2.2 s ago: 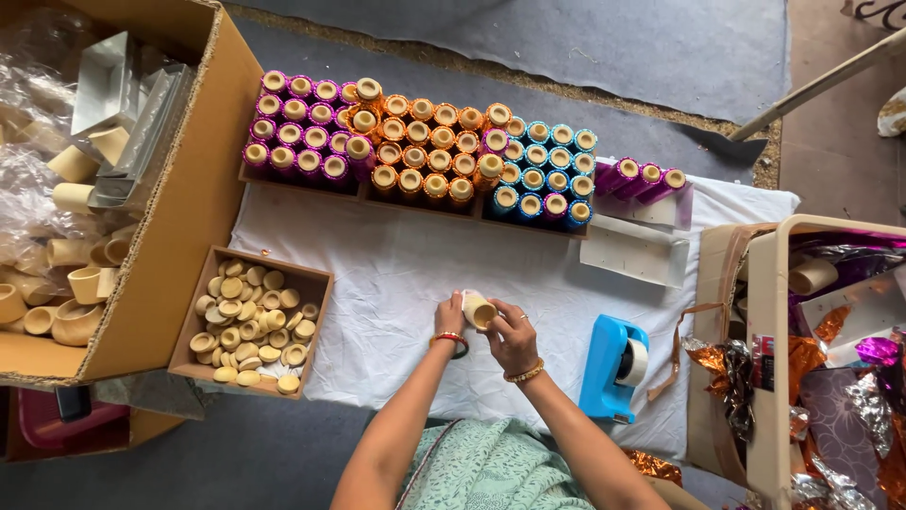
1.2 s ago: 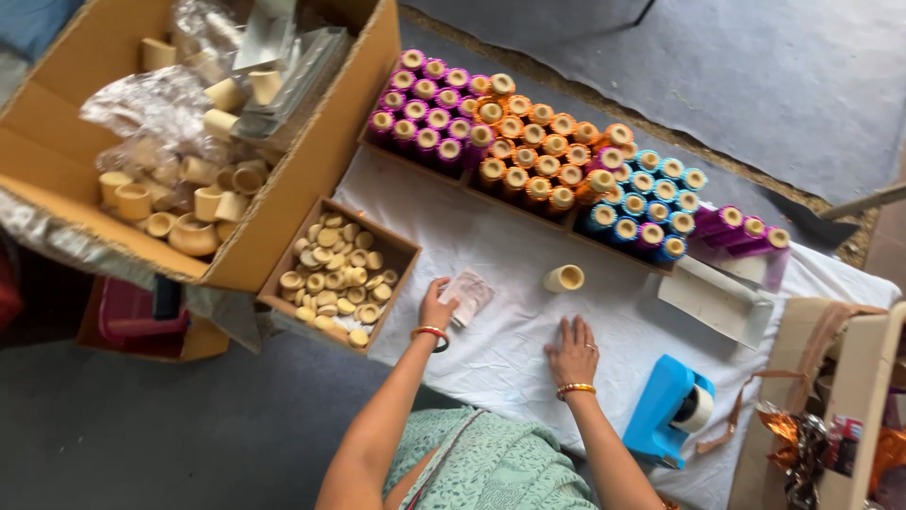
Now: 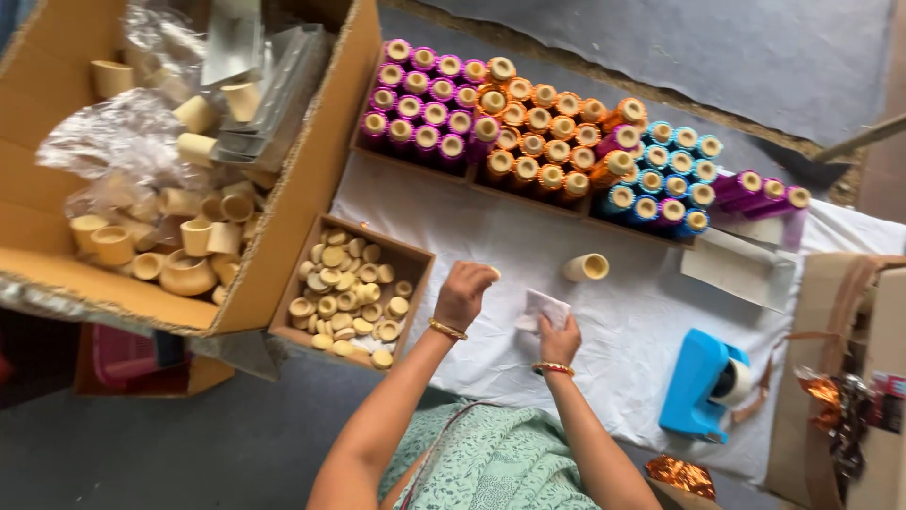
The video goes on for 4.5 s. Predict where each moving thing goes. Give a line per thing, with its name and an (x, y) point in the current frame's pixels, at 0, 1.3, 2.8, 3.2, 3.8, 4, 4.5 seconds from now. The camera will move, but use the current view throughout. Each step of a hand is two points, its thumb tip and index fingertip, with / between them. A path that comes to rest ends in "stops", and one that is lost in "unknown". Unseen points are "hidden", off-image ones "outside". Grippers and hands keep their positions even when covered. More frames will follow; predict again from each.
small white cloth: (544, 310) (474, 290) (510, 301) (523, 272) (521, 266) (525, 278) (522, 264)
small round wooden lid: (494, 273) hidden (526, 272) (522, 269) (518, 265) (517, 264) hidden
left hand: (484, 283)/(487, 275) (460, 280)/(476, 269) (496, 289)/(508, 285) (520, 282)/(518, 264) (515, 274)/(517, 254) (512, 271)/(515, 257) (511, 266)/(511, 255)
right hand: (538, 314)/(548, 308) (488, 307)/(494, 278) (517, 306)/(523, 290) (530, 273)/(526, 262) (532, 272)/(529, 259) (526, 290)/(527, 273) (526, 274)/(522, 260)

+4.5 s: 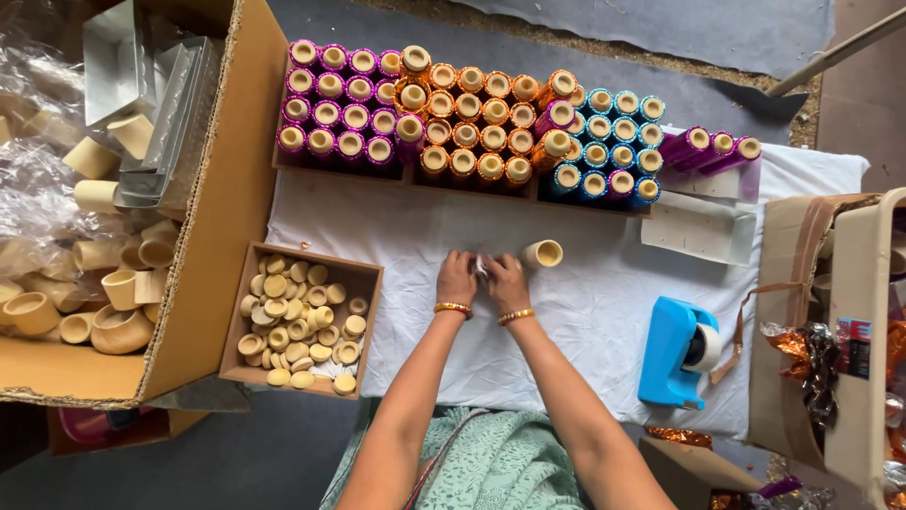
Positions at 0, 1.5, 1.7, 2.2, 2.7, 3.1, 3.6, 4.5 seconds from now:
small white cloth: (481, 266) (503, 271) (471, 266) (486, 266) (489, 291) (480, 279) stops
right hand: (487, 276)/(481, 262) (500, 288)/(497, 271) (482, 272)/(473, 259) (493, 282)/(490, 267) (493, 295)/(492, 284) (487, 285)/(482, 273) (488, 283)/(482, 273) (487, 288)/(486, 280)

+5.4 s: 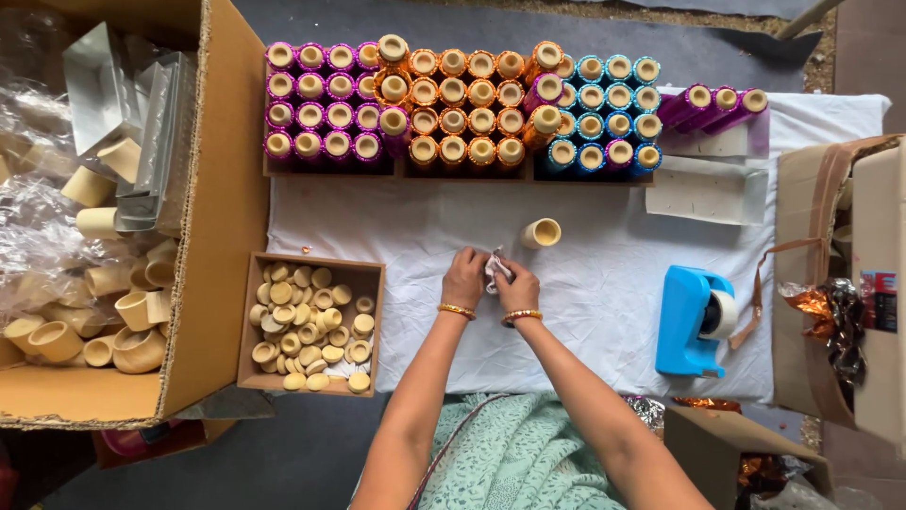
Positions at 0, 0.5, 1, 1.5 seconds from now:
small white cloth: (495, 269) (493, 252) (494, 253) (477, 249)
left hand: (482, 271)/(487, 257) (474, 266)/(468, 248) stops
right hand: (498, 274)/(502, 260) (500, 264)/(497, 248) (496, 273)/(490, 259) (486, 268)/(481, 255)

